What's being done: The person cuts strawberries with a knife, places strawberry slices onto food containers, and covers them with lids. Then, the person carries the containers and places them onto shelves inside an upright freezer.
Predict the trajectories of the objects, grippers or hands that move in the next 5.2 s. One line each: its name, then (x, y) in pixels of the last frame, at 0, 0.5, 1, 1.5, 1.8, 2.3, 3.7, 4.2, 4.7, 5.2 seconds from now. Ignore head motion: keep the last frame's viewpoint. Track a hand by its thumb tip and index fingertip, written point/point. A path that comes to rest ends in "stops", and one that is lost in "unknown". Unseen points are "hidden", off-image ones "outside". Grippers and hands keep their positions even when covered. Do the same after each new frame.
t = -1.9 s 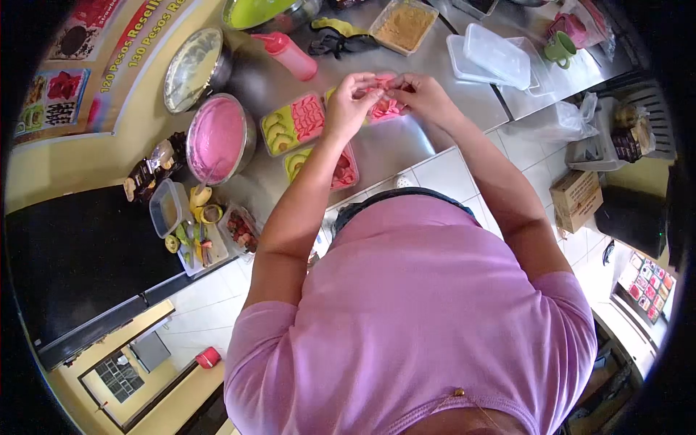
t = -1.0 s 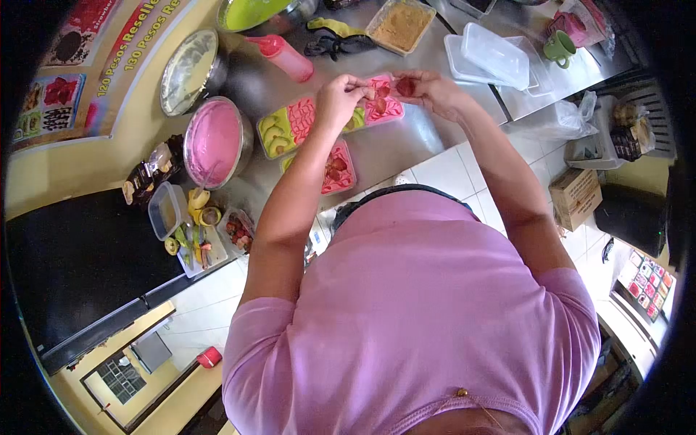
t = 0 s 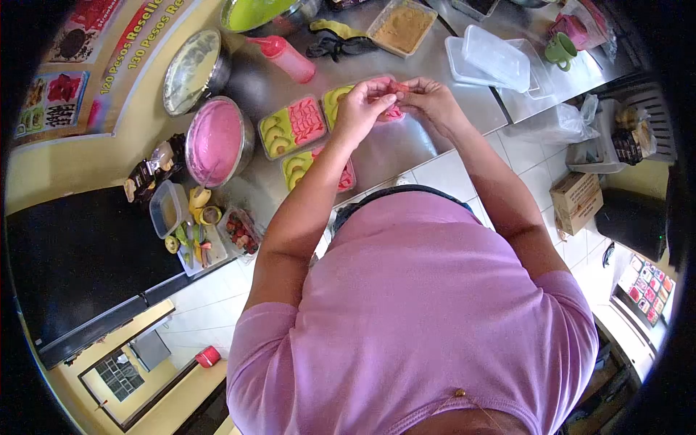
red strawberry slice: (398, 91) (383, 96) (377, 75) (377, 84) (375, 85) (378, 87) hidden hidden hidden hidden
left hand: (391, 98)/(387, 89) (382, 106)/(378, 97) (318, 105)/(319, 99) (306, 112)/(306, 105) (304, 111)/(303, 108) (299, 110)/(296, 106) (276, 119)/(269, 112) (193, 242)/(188, 240) (195, 255)/(192, 253) (196, 266)/(194, 265)
right hand: (401, 93)/(395, 87) (389, 95)/(384, 89) (377, 77)/(372, 73) (375, 81)/(383, 80) (383, 80)/(377, 72) (384, 81)/(372, 78) (358, 88)/(349, 84) (240, 228)/(234, 221) (239, 234)/(229, 231) (206, 254)/(199, 253)

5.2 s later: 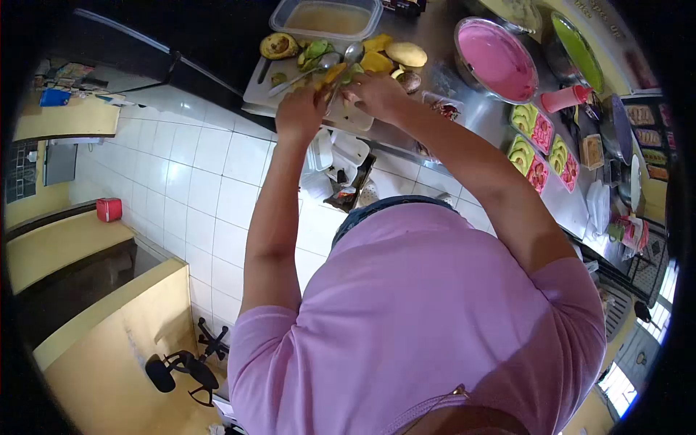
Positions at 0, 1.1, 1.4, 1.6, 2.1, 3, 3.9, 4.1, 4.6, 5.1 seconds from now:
wooden-handled kitchen knife: (331, 95) (293, 119) (300, 128) (330, 133) (340, 124) (344, 128) (350, 119) (353, 119) (358, 89) (352, 92)
red strawberry: hidden (366, 97) (368, 99) (361, 111) (359, 114) (362, 113) (363, 111) (364, 112) (388, 89) (472, 107)
left hand: (323, 99)/(314, 96) (286, 148)/(289, 137) (292, 152)/(293, 142) (318, 153)/(313, 137) (331, 139)/(333, 125) (328, 147)/(341, 130) (343, 130)/(350, 116) (345, 132)/(353, 118) (352, 103)/(359, 89) (482, 110)/(478, 99)
right hand: (359, 104)/(348, 93) (367, 105)/(363, 98) (365, 107)/(365, 101) (362, 117)/(357, 111) (361, 122)/(357, 110) (363, 118)/(359, 110) (363, 118)/(358, 109) (364, 118)/(359, 110) (391, 89)/(383, 88) (487, 116)/(475, 105)

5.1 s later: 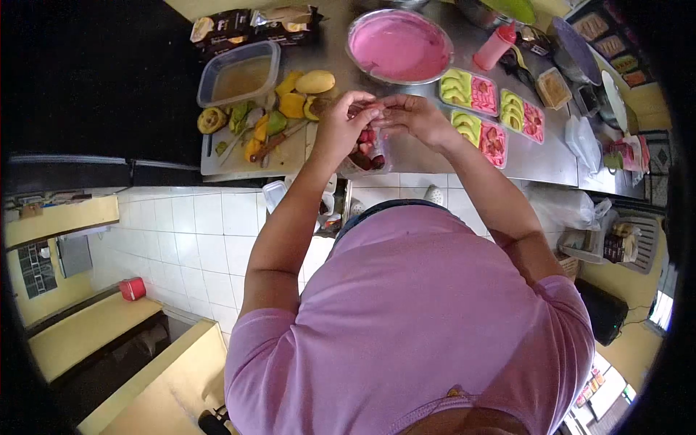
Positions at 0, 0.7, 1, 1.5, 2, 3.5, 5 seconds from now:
clear tub of green and pink dessert: (522, 116) (522, 116) (522, 116) (522, 116) (522, 116) (522, 116) (549, 150)
clear plastic lid: (584, 141) (584, 141) (584, 141) (584, 141) (584, 141) (584, 141) (547, 147)
red strawberry: (375, 110) (506, 102) (527, 121) (508, 107) (479, 95) (503, 95) hidden
left hand: (376, 111)/(371, 101) (504, 84)/(502, 79) (501, 92)/(500, 89) (512, 102)/(507, 97) (487, 89)/(478, 85) (506, 73)/(506, 69) (548, 163)/(565, 140)
right hand: (385, 113)/(374, 107) (523, 107)/(515, 100) (543, 120)/(536, 113) (527, 107)/(517, 101) (524, 111)/(511, 97) (552, 127)/(553, 115) (573, 161)/(568, 156)

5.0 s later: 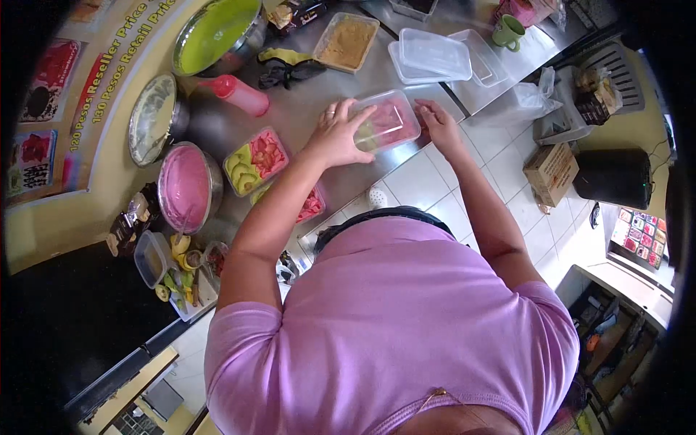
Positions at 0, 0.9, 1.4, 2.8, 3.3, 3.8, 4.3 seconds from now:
clear tub of green and pink dessert: (383, 123) (367, 117) (367, 117) hidden hidden hidden hidden
clear tub of green and pink dessert: (300, 203) (300, 203) (295, 193) (363, 117) stops
clear tub of green and pink dessert: (256, 161) (256, 161) (256, 161) (256, 161) (261, 168) (287, 196) (284, 199)
clear plastic lid: (382, 122) (367, 115) (367, 115) hidden hidden hidden hidden
clear plastic lid: hidden (303, 100) (289, 198) (363, 116) stops
clear plastic lid: (381, 120) (294, 103) (278, 205) (321, 92) (221, 179) (274, 206) (275, 204)
left hand: (369, 157)/(374, 108) (300, 148)/(283, 94) (278, 234)/(277, 191) (329, 129)/(310, 80) (239, 214)/(209, 172) (287, 230)/(270, 190) (290, 226)/(273, 187)
right hand: (420, 107)/(415, 103) (441, 118)/(433, 112) (340, 182)/(338, 168) (298, 170)/(301, 167) (290, 163)/(288, 153) (325, 185)/(321, 177) (293, 186)/(286, 161)

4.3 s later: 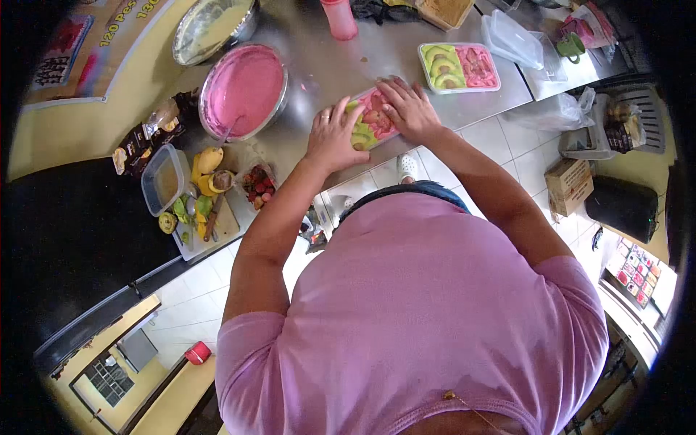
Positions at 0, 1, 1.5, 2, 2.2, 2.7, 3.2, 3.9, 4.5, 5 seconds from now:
clear tub of green and pink dessert: hidden (459, 77) (391, 123) (253, 347) (234, 368) (167, 374) (142, 370) (125, 353) (126, 356) (121, 358)
clear tub of green and pink dessert: (459, 67) (460, 69) (388, 113) (241, 350) (223, 371) (162, 375) (138, 371) (122, 354) (124, 356) (120, 359)
clear tub of green and pink dessert: (368, 120) (460, 61) (377, 92) (219, 332) (203, 357) (151, 366) (128, 363) (117, 348) (121, 353) (119, 361)
clear plastic lid: (368, 117) (461, 59) (378, 91) (216, 352) (202, 373) (151, 377) (129, 372) (117, 354) (120, 357) (118, 362)
left hand: (368, 151)/(364, 102) (439, 53)/(427, 45) (332, 106)/(336, 98) (204, 383)/(208, 358) (206, 408)/(206, 389) (174, 378)/(167, 386) (156, 378)/(154, 378) (175, 366)/(177, 366) (176, 365)/(179, 366) (119, 365)/(118, 361)
right hand: (384, 107)/(382, 82) (496, 66)/(484, 69) (433, 91)/(408, 91) (230, 331)/(226, 330) (209, 367)/(212, 366) (154, 370)/(157, 372) (130, 368)/(132, 368) (116, 351)/(118, 351) (118, 354)/(120, 353) (120, 362)/(117, 356)

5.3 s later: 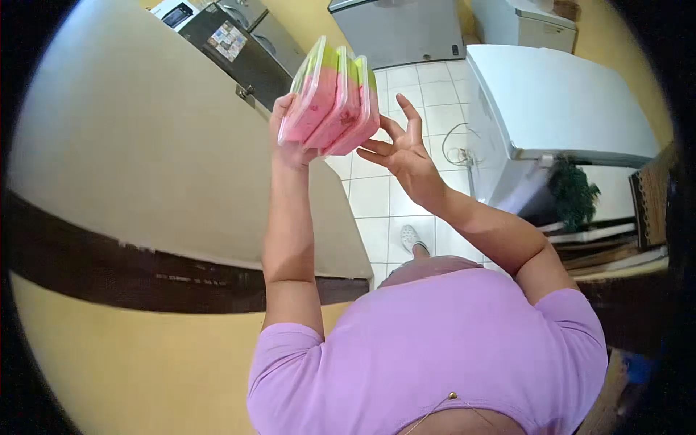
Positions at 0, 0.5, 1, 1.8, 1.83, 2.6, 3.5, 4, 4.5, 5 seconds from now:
clear tub of green and pink dessert: (365, 114) (300, 25) (275, 30) (284, 20) (284, 19) (300, 12) (301, 13) (300, 15) (298, 17) (304, 16)
clear tub of green and pink dessert: (344, 104) (289, 24) (268, 31) (282, 18) (282, 17) (299, 10) (301, 11) (293, 13) (294, 12) (300, 9)
clear tub of green and pink dessert: (311, 98) (276, 25) (259, 34) (278, 13) (278, 13) (294, 7) (306, 4) (287, 8) (281, 7) (272, 16)
clear plastic lid: (302, 92) (271, 20) (256, 32) (277, 12) (277, 11) (292, 5) (302, 3) (284, 7) (281, 6) hidden
upright freezer door: (239, 60) (239, 60) (239, 60) (239, 60) (239, 60) (258, 40) (258, 12) outside stops
left hand: (291, 97)/(318, 84) (266, 27)/(279, 20) (253, 37)/(260, 32) (267, 12)/(275, 13) (267, 12)/(274, 13) (219, 49)/(221, 52) (278, 2)/outside (278, 9)/(276, 13) (276, 12)/(277, 12) (267, 19)/(269, 20)
right hand: (394, 157)/(402, 96) (308, 32)/(313, 17) (276, 28)/(278, 27) (286, 7)/(281, 14) (286, 7)/(281, 13) outside/(297, 6) outside/(305, 1) (295, 5)/(293, 7) (299, 8)/(295, 10) (308, 6)/(304, 9)

